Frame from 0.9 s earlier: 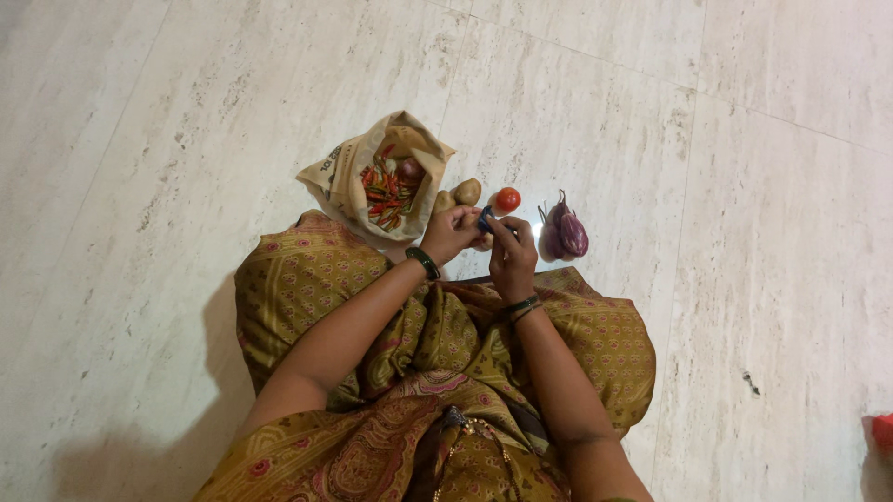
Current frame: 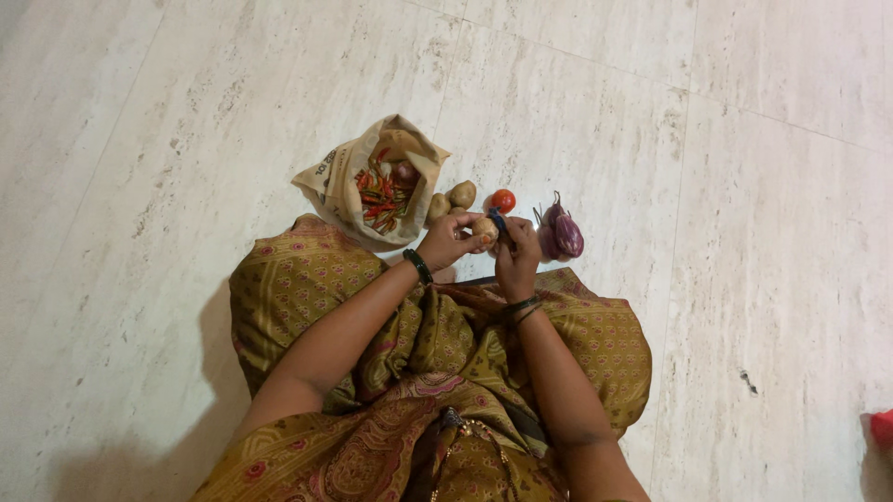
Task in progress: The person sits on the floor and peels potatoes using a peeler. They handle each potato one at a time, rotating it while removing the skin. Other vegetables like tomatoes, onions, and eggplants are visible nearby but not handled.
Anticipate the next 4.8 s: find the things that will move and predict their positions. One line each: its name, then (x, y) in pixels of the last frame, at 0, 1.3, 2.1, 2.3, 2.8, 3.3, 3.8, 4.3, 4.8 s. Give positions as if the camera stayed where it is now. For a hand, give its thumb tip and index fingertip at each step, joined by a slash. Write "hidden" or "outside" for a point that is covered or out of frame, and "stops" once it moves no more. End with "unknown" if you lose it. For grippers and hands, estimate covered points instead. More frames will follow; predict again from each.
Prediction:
right hand: (502, 231)/(499, 214) (502, 232)/(494, 216) (488, 239)/(480, 222) (501, 230)/(496, 212) (489, 238)/(480, 220) (503, 234)/(498, 216) (503, 235)/(497, 219) (496, 234)/(489, 218) (493, 236)/(486, 220)

